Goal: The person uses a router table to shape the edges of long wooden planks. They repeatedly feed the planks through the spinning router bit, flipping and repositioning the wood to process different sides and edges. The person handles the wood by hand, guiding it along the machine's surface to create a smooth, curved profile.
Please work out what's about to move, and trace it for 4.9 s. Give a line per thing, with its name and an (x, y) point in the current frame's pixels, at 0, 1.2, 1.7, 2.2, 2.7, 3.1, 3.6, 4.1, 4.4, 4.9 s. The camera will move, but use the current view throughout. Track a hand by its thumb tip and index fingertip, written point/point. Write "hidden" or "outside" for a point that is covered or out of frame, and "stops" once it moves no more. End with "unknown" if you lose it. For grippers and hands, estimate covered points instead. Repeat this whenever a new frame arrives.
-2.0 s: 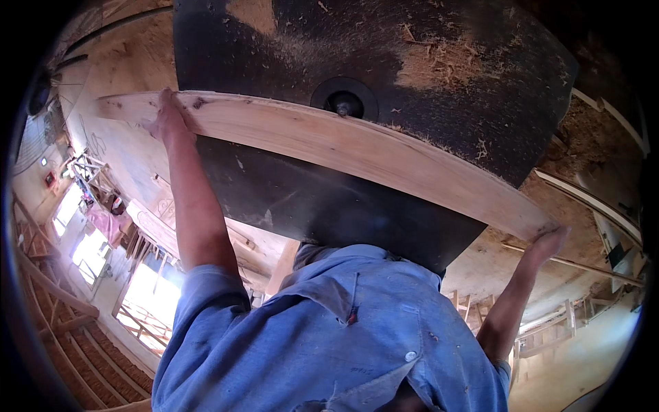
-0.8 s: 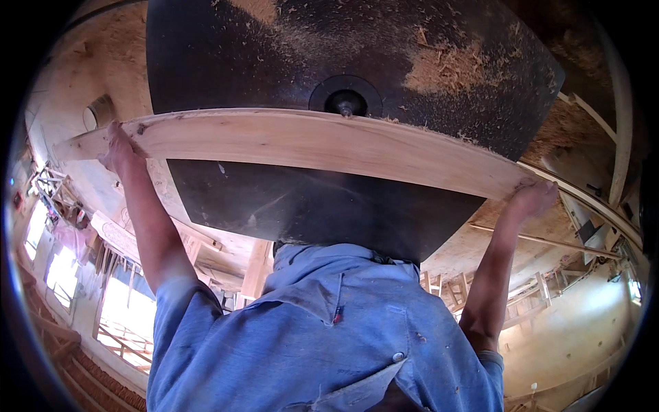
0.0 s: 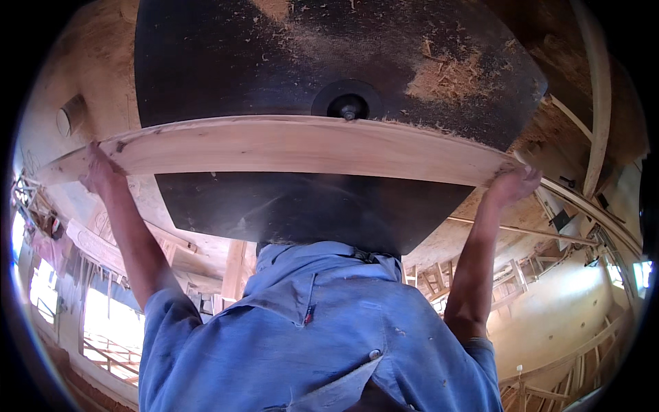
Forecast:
long curved wooden plank with knots: (299, 144) (189, 199) (203, 185) (203, 196) (204, 220) (182, 290) (275, 375) (358, 371) (439, 381) (559, 313)
left hand: (94, 141)/(86, 168) (109, 214)/(114, 212) (115, 200)/(118, 203) (126, 228)/(129, 230) (141, 250)/(145, 246) (141, 280)/(141, 270) (125, 306)/(112, 284) outside/(207, 407) outside/(462, 397) (538, 325)/(548, 309)
right hand: (529, 171)/(539, 171) (481, 110)/(509, 105) (520, 117)/(539, 115) (457, 104)/(492, 95) (397, 109)/(441, 93) (393, 156)/(427, 130) (465, 233)/(485, 211) (413, 314)/(432, 311) (407, 351)/(452, 356) (474, 288)/(494, 288)

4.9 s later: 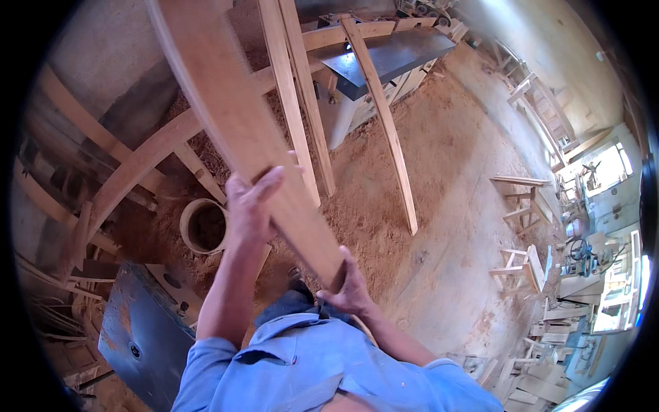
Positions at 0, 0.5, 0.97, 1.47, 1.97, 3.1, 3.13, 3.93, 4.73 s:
long curved wooden plank with knots: (245, 134) (339, 71) (368, 76) (368, 80) (340, 151) stops
long curved pale wooden plank: (284, 82) (284, 82) (284, 82) (260, 76) (226, 65) (204, 344) (201, 347) (183, 351) (217, 347)
left hand: (284, 176)/(279, 152) (346, 120)/(336, 113) (282, 72)/(257, 78) (269, 68)/(257, 70) (281, 100)/(270, 99) (177, 374)/(170, 379) (172, 376)/(165, 383) (118, 370)/(111, 370) (147, 362)/(137, 364)
right hand: (318, 292)/(340, 246) (364, 195)/(383, 170) (390, 157)/(402, 141) (388, 143)/(401, 128) (303, 158)/(309, 129) (259, 304)/(272, 295) (256, 306)/(270, 298) (215, 329)/(232, 321) (298, 302)/(315, 294)

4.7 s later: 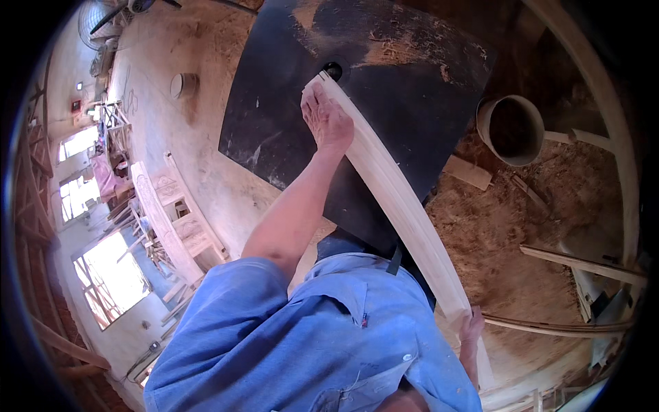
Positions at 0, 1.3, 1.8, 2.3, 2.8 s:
long curved pale wooden plank: (393, 191) (359, 132) (385, 167) (376, 144) (385, 147)
left hand: (334, 101)/(315, 81) (263, 30)/(248, 23) (361, 102)/(327, 86) (322, 69)/(294, 59) (299, 52)/(277, 48)
right hand: (467, 311)/(467, 312) (453, 229)/(462, 227) (498, 279)/(493, 285) (494, 244)/(491, 251) (517, 253)/(524, 246)

